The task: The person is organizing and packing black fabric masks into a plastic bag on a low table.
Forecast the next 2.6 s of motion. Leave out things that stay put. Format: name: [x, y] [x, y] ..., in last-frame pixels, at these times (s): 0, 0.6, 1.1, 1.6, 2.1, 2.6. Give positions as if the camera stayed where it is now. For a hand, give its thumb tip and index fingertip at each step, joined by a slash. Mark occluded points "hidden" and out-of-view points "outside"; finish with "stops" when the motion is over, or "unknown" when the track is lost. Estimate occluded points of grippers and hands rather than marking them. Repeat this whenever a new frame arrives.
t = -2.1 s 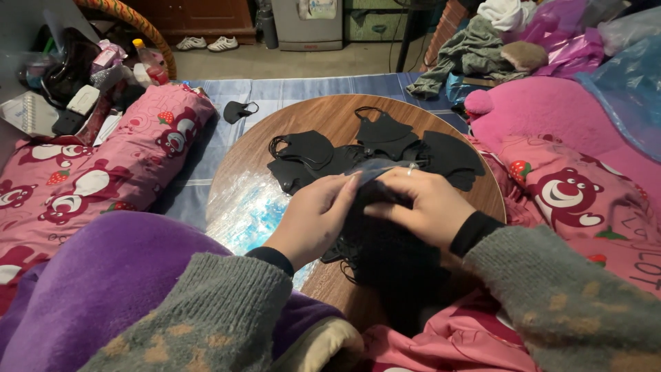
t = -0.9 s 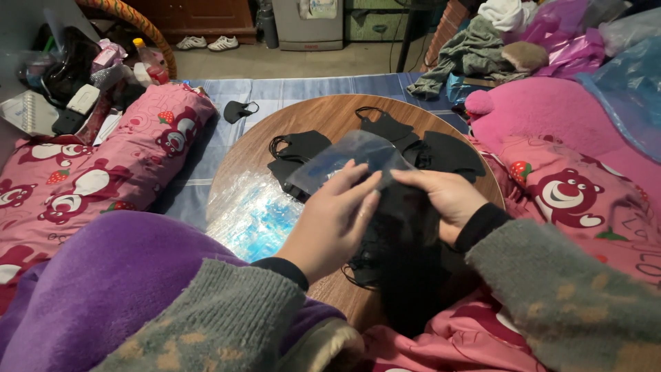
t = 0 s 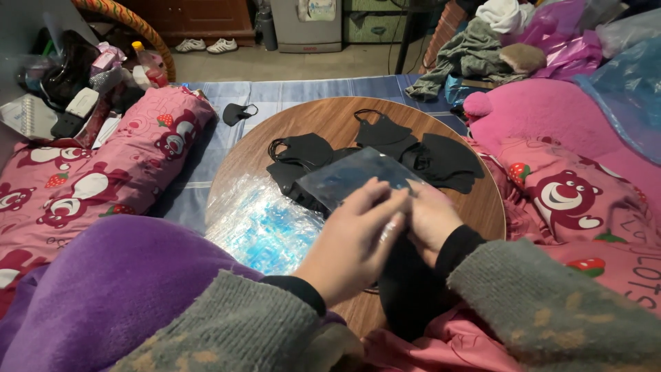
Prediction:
clear plastic bag: [356, 180] [383, 188] [385, 203] [377, 202] [345, 166] [397, 174]
stack of black masks: [380, 194] [389, 199] [380, 205] [375, 207] [351, 169] [394, 184]
left hand: [400, 220]/[410, 188] [438, 268]/[432, 231] [334, 173]/[343, 192] [361, 185]/[359, 194] [351, 175]/[351, 162] [359, 180]/[364, 185]
right hand: [379, 180]/[373, 189] [391, 193]/[396, 191] [382, 197]/[385, 176] [400, 175]/[400, 180] [385, 189]/[373, 175] [419, 157]/[408, 154]

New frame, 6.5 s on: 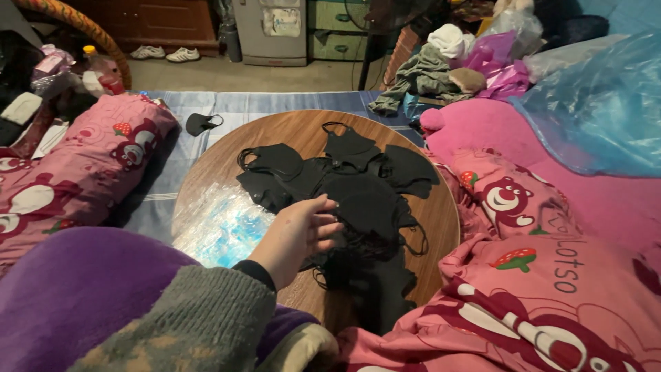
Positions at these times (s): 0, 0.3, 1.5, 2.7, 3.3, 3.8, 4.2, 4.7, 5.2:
black fabric mask: [364, 202] [364, 202] [374, 197] [343, 214] [289, 195] [293, 197] [303, 202] [309, 202] [336, 209]
black fabric mask: hidden hidden hidden hidden [364, 199] [365, 200] [368, 203] [387, 167] [342, 207]
left hand: [328, 193]/[335, 206] [325, 199]/[331, 211] [323, 211]/[328, 223] [328, 193]/[325, 210] [268, 185]/[276, 199] [278, 187]/[285, 202] [285, 192]/[293, 206] [291, 185]/[298, 203] [310, 168]/[344, 197]

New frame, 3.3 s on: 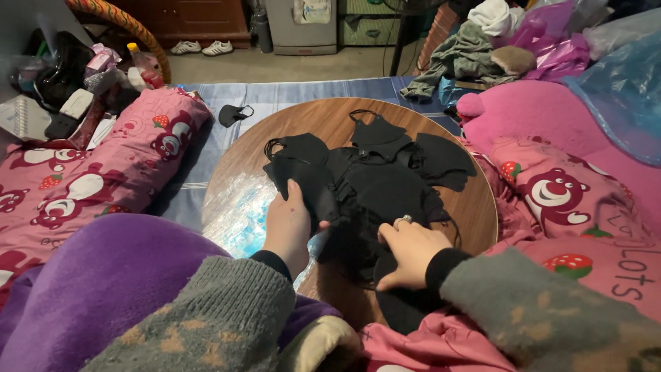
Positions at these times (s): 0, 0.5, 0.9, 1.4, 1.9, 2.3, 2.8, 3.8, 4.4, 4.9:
black fabric mask: [308, 188] [312, 190] [322, 195] [327, 195] [351, 206] [361, 210] [369, 221] [322, 185] [336, 200] [337, 201]
black fabric mask: [390, 191] [392, 192] [396, 196] [416, 158] [366, 200] hidden hidden hidden hidden hidden
left hand: [291, 177]/[299, 191] [300, 179]/[308, 194] [308, 184]/[317, 198] [313, 177]/[321, 195] [331, 159]/[368, 190] [371, 194]/[378, 210] [373, 213]/[370, 232] [317, 172]/[329, 192] [328, 179]/[331, 196] [327, 183]/[329, 200]
right hand: [376, 290]/[385, 245] [403, 199]/[429, 204] [415, 201]/[432, 194] [433, 151]/[443, 142] [384, 184]/[388, 172] [375, 183]/[383, 158] [362, 193]/[353, 179] [391, 198]/[392, 182] [403, 202]/[425, 196] [402, 212]/[430, 198]

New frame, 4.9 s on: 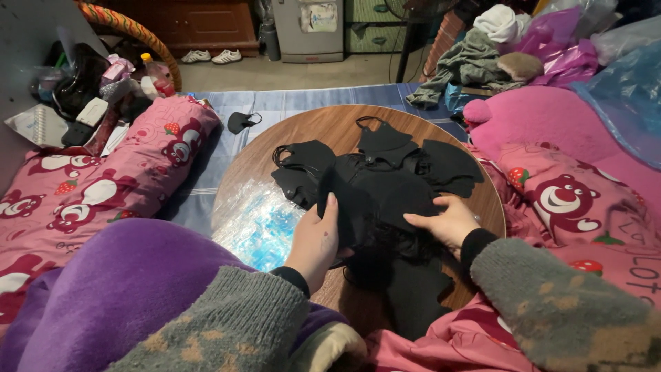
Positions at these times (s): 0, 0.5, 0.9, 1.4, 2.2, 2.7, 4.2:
black fabric mask: [345, 207] [346, 208] [346, 207] [347, 216] [363, 215] [365, 216] [327, 200]
black fabric mask: [403, 202] [404, 203] [413, 183] [377, 195] [365, 211] hidden hidden
left hand: [334, 189]/[336, 205] [335, 189]/[337, 206] [334, 189]/[336, 205] [344, 185]/[356, 205] [368, 196]/[378, 210] [368, 199]/[378, 213] [311, 179]/[322, 200]
right hand: [408, 217]/[436, 204] [422, 211]/[437, 204] [432, 176]/[443, 171] [398, 180]/[402, 167] [380, 199]/[380, 181] [377, 194]/[378, 176] [371, 248]/[374, 221]

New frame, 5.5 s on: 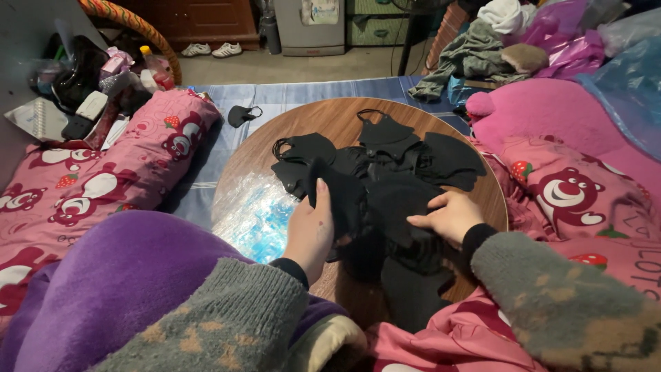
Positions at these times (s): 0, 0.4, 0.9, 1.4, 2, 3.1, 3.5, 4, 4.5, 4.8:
black fabric mask: [337, 198] [337, 199] [345, 203] [363, 213] [369, 214] [341, 190] [329, 192] [339, 196] stops
black fabric mask: [401, 207] [401, 202] [394, 161] [368, 206] hidden hidden hidden hidden hidden hidden
black fabric mask: hidden hidden hidden hidden hidden hidden [402, 202] [403, 201] [403, 197] [408, 182]
left hand: [323, 174]/[332, 195] [324, 173]/[335, 194] [336, 171]/[350, 193] [372, 183]/[384, 202] [384, 200]/[383, 215] [331, 179]/[331, 195] [318, 177]/[329, 194] [325, 178]/[329, 191] [328, 182]/[329, 194] [330, 182]/[330, 194]
right hand: [410, 220]/[433, 207] [426, 203]/[438, 197] [420, 146]/[425, 136] [382, 188]/[381, 170] [374, 194]/[373, 173] [389, 208]/[389, 190] [413, 203]/[439, 192] [401, 212]/[433, 203] [412, 208]/[432, 197] [426, 189]/[439, 184]

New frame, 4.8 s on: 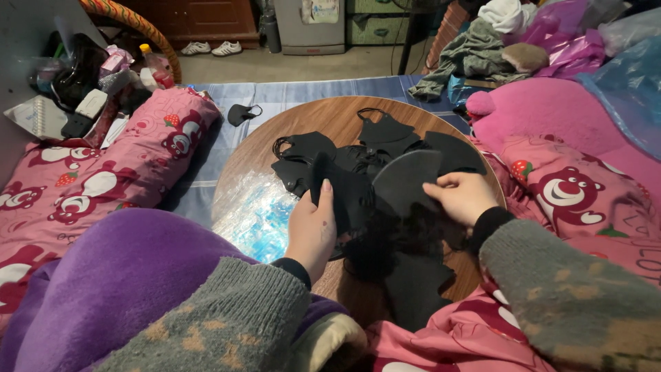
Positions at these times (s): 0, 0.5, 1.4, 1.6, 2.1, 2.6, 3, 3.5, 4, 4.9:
black fabric mask: [341, 196] [344, 204] [365, 210] [368, 210] [374, 227] [370, 215] [340, 187] [344, 193] [342, 190] [336, 188]
black fabric mask: [407, 181] [392, 156] [368, 202] hidden hidden hidden hidden hidden hidden hidden
left hand: [329, 180]/[329, 192] [338, 180]/[348, 201] [375, 189]/[379, 204] [375, 187]/[377, 205] [385, 208]/[380, 226] [367, 184]/[377, 214] [329, 165]/[336, 183] [339, 175]/[345, 192] [343, 190]/[343, 184] [333, 196]/[332, 184]
right hand: [425, 187]/[438, 183] [417, 145]/[424, 135] [378, 183]/[384, 158] [371, 191]/[370, 170] [363, 205]/[353, 178] [372, 196]/[373, 166] [389, 202]/[390, 191] [408, 207]/[433, 198] [401, 210]/[423, 199] [419, 201]/[428, 199]

